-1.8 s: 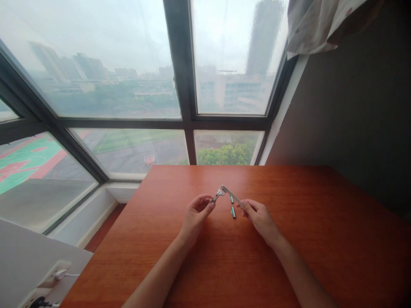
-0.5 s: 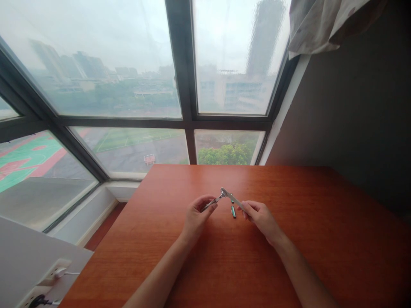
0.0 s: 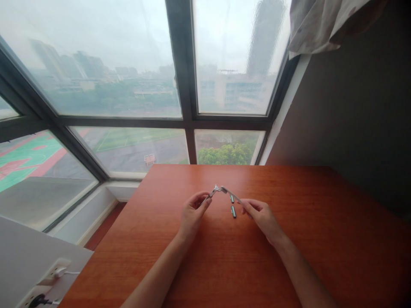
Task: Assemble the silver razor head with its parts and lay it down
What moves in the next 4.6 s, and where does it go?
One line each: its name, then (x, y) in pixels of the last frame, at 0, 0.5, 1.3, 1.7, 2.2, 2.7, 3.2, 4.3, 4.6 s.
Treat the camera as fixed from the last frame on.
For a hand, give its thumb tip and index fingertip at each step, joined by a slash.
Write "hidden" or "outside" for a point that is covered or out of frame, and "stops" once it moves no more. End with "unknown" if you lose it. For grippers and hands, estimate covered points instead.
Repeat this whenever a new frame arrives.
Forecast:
right hand: (244, 201)/(240, 210) (243, 204)/(238, 202) stops

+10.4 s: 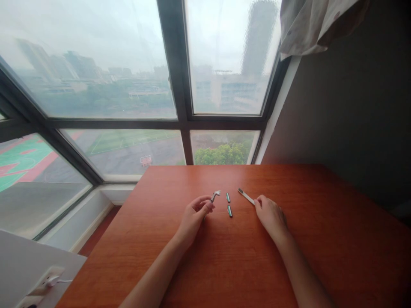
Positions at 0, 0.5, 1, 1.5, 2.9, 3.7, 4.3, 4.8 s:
silver razor handle: (212, 200) (212, 200) (212, 201) (213, 203) (220, 207) stops
razor blade cartridge: (230, 211) (230, 211) (230, 211) (229, 211) (232, 206) (235, 204) stops
left hand: (212, 204)/(213, 200) (212, 203)/(213, 199) (213, 204)/(213, 199) (214, 206)/(215, 201) (220, 212)/(222, 207) stops
right hand: (257, 201)/(257, 204) (254, 205)/(256, 206) (258, 203)/(259, 205) (233, 216)/(228, 206) (233, 210)/(230, 199) (237, 213)/(233, 198) (235, 215)/(233, 198) (237, 217)/(233, 199)

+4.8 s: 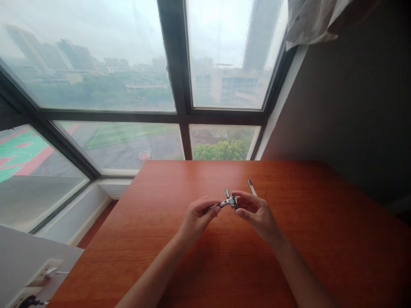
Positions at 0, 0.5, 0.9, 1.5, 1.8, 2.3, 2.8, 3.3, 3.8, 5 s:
silver razor handle: (220, 204) (220, 207) (220, 207) (220, 208) (219, 207) (218, 207) (219, 207) (218, 206) (220, 205) (237, 202)
razor blade cartridge: (235, 203) (236, 204) (236, 204) (236, 204) (235, 205) (234, 204) (236, 204) (233, 203) (233, 200) (234, 180)
right hand: (236, 213)/(233, 194) (238, 216)/(233, 196) (238, 216)/(233, 196) (238, 216)/(233, 197) (236, 216)/(233, 197) (235, 216)/(231, 197) (236, 214)/(233, 196) (234, 212)/(230, 196) (235, 209)/(232, 194) (237, 200)/(237, 202)

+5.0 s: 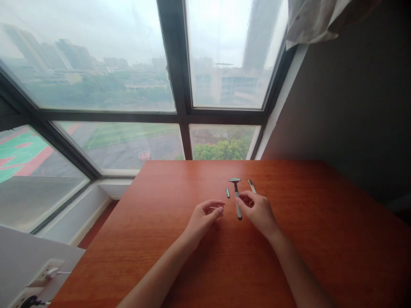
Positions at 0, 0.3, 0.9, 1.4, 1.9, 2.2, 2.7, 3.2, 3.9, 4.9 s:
silver razor handle: (238, 202) (252, 197) (252, 198) stops
razor blade cartridge: (235, 180) (246, 181) (245, 184) stops
razor blade cartridge: (228, 192) (228, 192) (228, 192) (228, 193) (233, 197) (271, 204) (269, 207) stops
left hand: (226, 209)/(226, 206) (226, 210)/(226, 208) (223, 209)/(224, 207) (218, 206)/(220, 203) (218, 207)/(221, 205) (220, 209)/(222, 207) (219, 210)/(222, 208) (218, 216)/(225, 215) stops
right hand: (238, 200)/(238, 202) (252, 194)/(255, 199) (251, 196)/(254, 198) (230, 198)/(229, 196) (234, 201)/(234, 201) (269, 206)/(266, 200) (264, 202)/(257, 195) (221, 211)/(213, 207) (221, 210)/(214, 210) (222, 211)/(215, 210)

